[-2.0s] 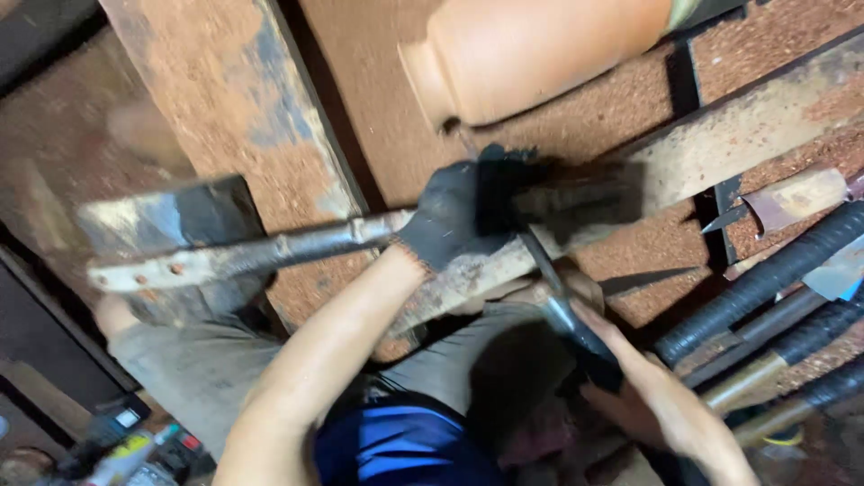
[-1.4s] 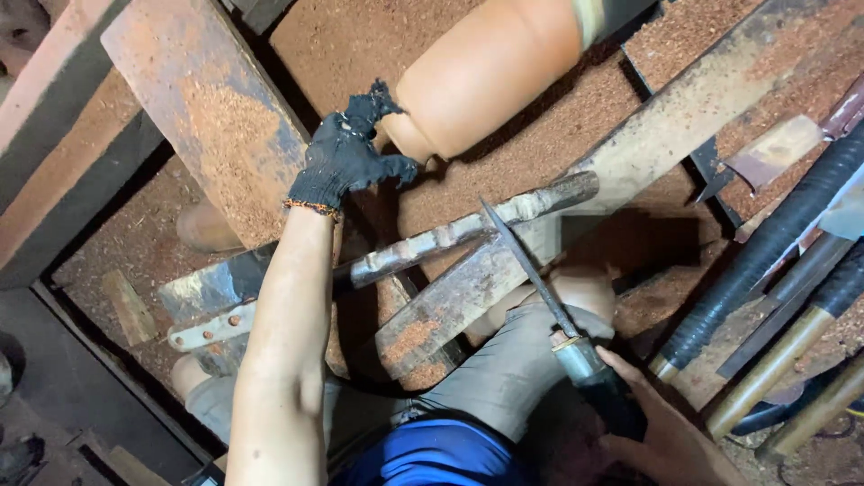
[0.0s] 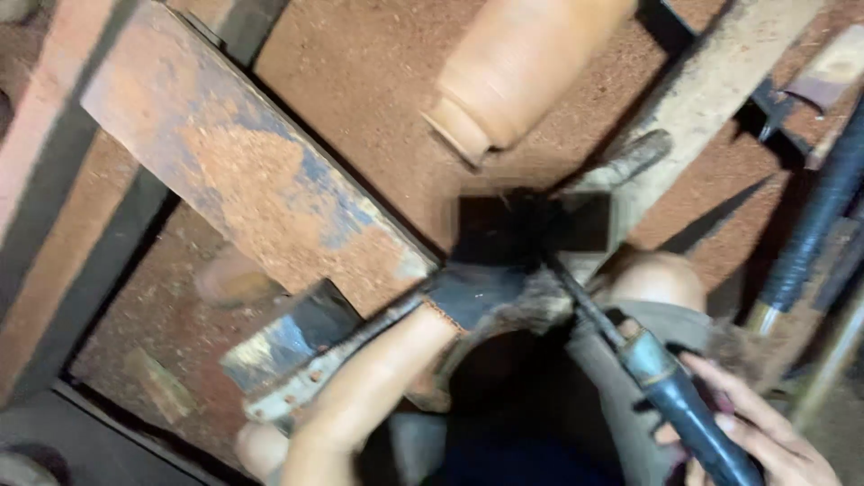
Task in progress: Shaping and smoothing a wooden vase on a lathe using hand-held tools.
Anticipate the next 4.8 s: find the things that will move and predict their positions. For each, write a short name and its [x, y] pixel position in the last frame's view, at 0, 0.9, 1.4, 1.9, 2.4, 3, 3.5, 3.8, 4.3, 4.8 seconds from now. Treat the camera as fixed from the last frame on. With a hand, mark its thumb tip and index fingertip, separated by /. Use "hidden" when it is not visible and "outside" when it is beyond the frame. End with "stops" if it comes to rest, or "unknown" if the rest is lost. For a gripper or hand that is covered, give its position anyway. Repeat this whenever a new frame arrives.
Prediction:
turning chisel with black-wrapped grip and long brass handle: [682, 405] [534, 415] [522, 406] [524, 406] [528, 408] [542, 403] [796, 431] hidden outside outside
notched metal tool rest bar with three holes: [419, 297] [557, 220] [554, 211] [551, 208] [553, 202] [537, 223] [571, 274] stops
left hand: [547, 242]/[560, 220] [510, 271]/[504, 239] [507, 268]/[512, 234] [507, 271]/[516, 228] [500, 264]/[515, 225] [497, 266]/[516, 218] [496, 150]/[456, 94] [478, 142]/[433, 90] unknown
right hand: [722, 421]/[692, 372] outside/[598, 425] [508, 475]/[529, 384] [512, 475]/[532, 387] [517, 482]/[546, 393] [539, 478]/[558, 399] [775, 467]/[798, 412] outside outside outside

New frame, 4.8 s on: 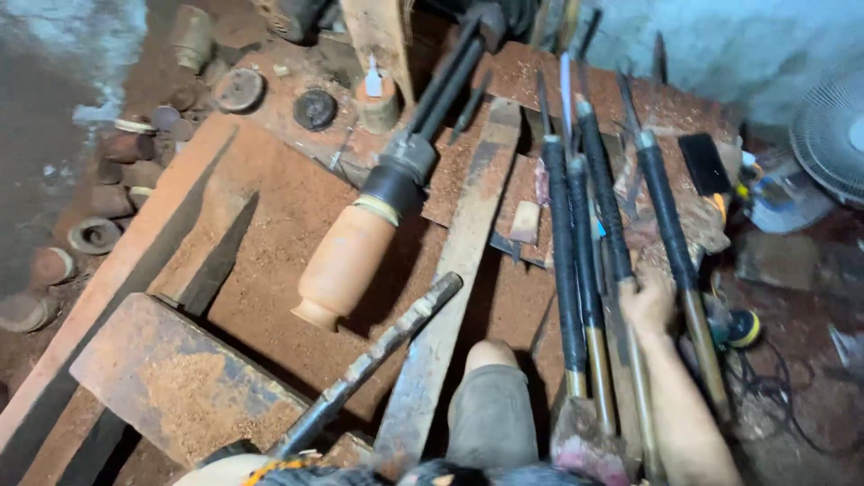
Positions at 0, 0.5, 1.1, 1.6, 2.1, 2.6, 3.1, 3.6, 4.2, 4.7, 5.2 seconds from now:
turning chisel with black-wrapped grip and long brass handle: [618, 257] [472, 290] stops
turning chisel with black-wrapped grip and silver ferrule: [671, 229] [645, 189] [561, 336] outside outside outside [265, 464] [303, 440] [227, 460] [294, 462] [311, 449]
notched metal tool rest bar with three holes: [358, 371] [358, 371] [358, 371] [310, 444] [302, 439] [357, 364] [363, 350] [315, 424] [304, 430] [316, 429] [310, 433]
left hand: [115, 222]/[138, 183] [255, 344]/[254, 323] [323, 332]/[273, 313] [335, 453]/[297, 428] [370, 391]/[364, 351] [393, 370]/[396, 338] [390, 367]/[391, 331] [388, 386]/[391, 335] [386, 383]/[386, 347] [391, 379]/[394, 340] [385, 390]/[387, 351]
right hand: [629, 282]/[641, 267] [635, 280]/[650, 266] [741, 389]/[717, 337] outside/[549, 418] outside/[534, 415] outside/[474, 432] outside/[470, 428] [488, 485]/[489, 453] [500, 475]/[495, 399] outside/[493, 431] outside/[486, 455]

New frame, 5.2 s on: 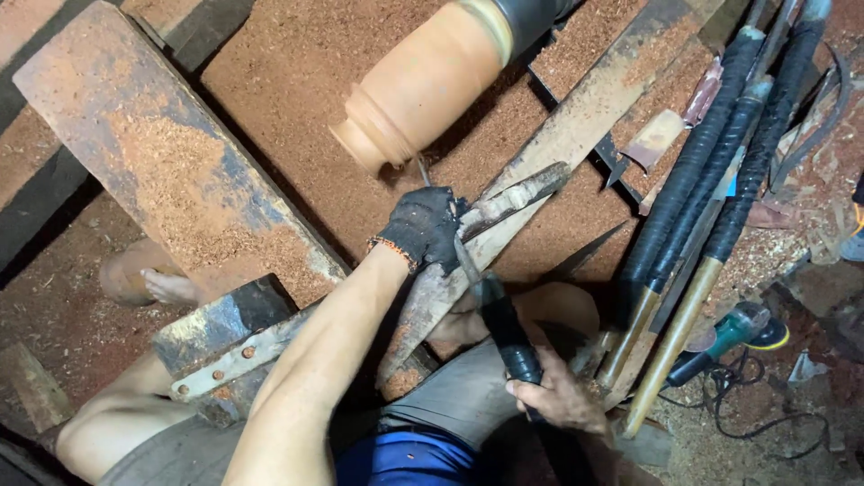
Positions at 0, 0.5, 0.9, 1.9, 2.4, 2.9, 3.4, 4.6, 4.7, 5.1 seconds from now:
turning chisel with black-wrapped grip and silver ferrule: [510, 340] [532, 331] [539, 327] [526, 335] [540, 323] [550, 321] [535, 336] [543, 327] [546, 324] [550, 323]
notched metal tool rest bar with three holes: [378, 281] [380, 283] [373, 284] [393, 276] [391, 284] [390, 287] [392, 282] [394, 280] [395, 279] [390, 288]
left hand: [444, 262]/[454, 223] [449, 266]/[452, 234] [446, 262]/[445, 236] [462, 254]/[471, 217] [463, 263]/[463, 231] [465, 258]/[461, 236] [472, 251]/[477, 218] [469, 255]/[462, 232] [467, 262]/[459, 235] [469, 268]/[459, 248]
right hand: [510, 390]/[511, 356] [539, 378]/[533, 347] [543, 367]/[542, 317] [523, 386]/[532, 311] [548, 371]/[543, 333] [561, 369]/[552, 315] [534, 379]/[545, 310] [545, 374]/[547, 320] [550, 371]/[549, 320] [558, 368]/[549, 315]

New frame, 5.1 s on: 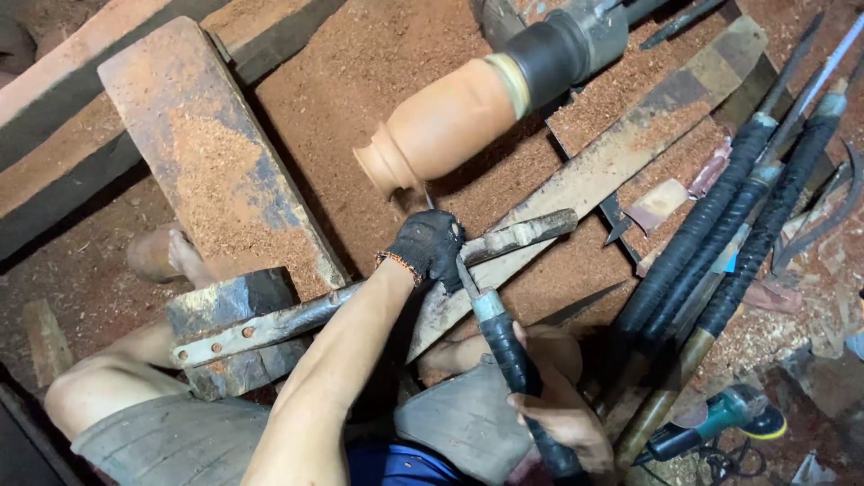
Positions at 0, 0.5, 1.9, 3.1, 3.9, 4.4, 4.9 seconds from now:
turning chisel with black-wrapped grip and silver ferrule: [513, 358] [519, 356] [484, 374] [534, 357] [491, 379] [502, 367] [516, 367]
left hand: [444, 286]/[439, 267] [443, 288]/[439, 266] [451, 281]/[465, 246] [462, 259]/[476, 220] [472, 272]/[473, 241] [454, 275]/[464, 245] [453, 284]/[458, 250]
right hand: [511, 402]/[515, 350] [523, 399]/[528, 330] [467, 404]/[493, 348] [536, 404]/[545, 325] [475, 427]/[503, 359] [494, 423]/[510, 350] [512, 423]/[527, 357]

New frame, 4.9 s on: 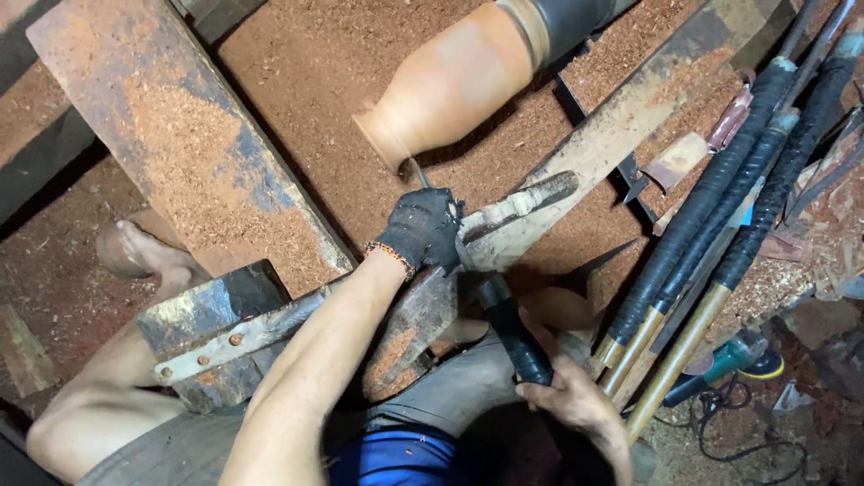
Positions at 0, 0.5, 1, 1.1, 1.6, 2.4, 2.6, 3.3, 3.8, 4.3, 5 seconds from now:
turning chisel with black-wrapped grip and silver ferrule: [516, 337] [499, 355] [496, 356] [501, 354] [516, 346] [486, 362] [490, 364] [516, 350] [579, 368] [575, 323] [575, 310]
notched metal tool rest bar with three holes: [365, 277] [372, 279] [357, 281] [359, 282] [347, 284] [374, 281] [374, 280] [366, 284] [359, 276] [365, 285] [362, 293]
left hand: [445, 263]/[447, 227] [466, 227]/[460, 223] [451, 229]/[447, 222] [450, 236]/[444, 222] [448, 240]/[443, 218] [459, 258]/[462, 234] [453, 243]/[458, 226] [443, 231]/[443, 225] [475, 255]/[476, 198] [462, 226]/[461, 202] [456, 218]/[455, 209]
right hand: [516, 393]/[526, 327] [491, 407]/[512, 329] [490, 407]/[505, 334] [495, 406]/[507, 333] [513, 394]/[514, 328] [476, 410]/[500, 334] [479, 415]/[501, 337] [513, 400]/[518, 325] [597, 409]/[586, 345] [605, 374]/[547, 302] [615, 361]/[557, 306]

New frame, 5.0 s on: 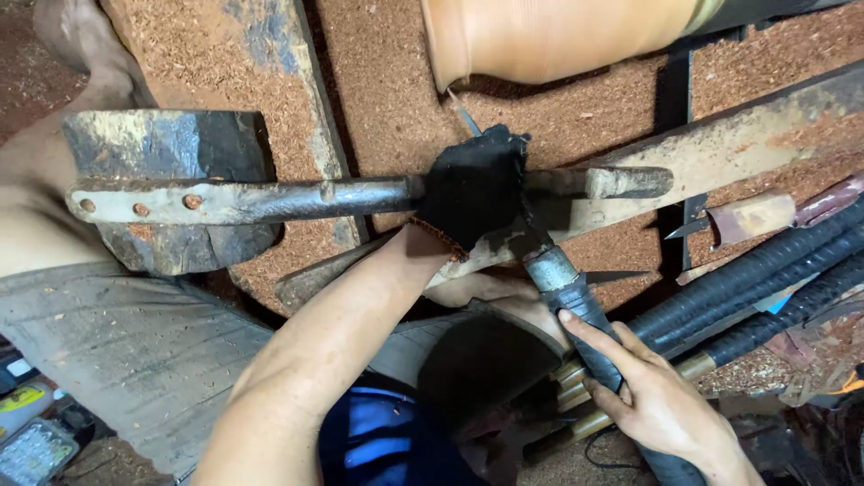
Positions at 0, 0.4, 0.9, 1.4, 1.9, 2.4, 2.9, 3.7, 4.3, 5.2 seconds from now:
turning chisel with black-wrapped grip and silver ferrule: [583, 324] [572, 326] [560, 329] [571, 324] [566, 322] [556, 329] [541, 337] [556, 325] [578, 318] [570, 320]
right hand: [594, 392]/[568, 311] [570, 393]/[548, 321] [551, 393]/[539, 319] [576, 393]/[545, 318] [574, 395]/[544, 330] [547, 392]/[530, 330] [531, 401]/[518, 337] [555, 390]/[535, 329] [585, 397]/[548, 327] [581, 399]/[551, 340]

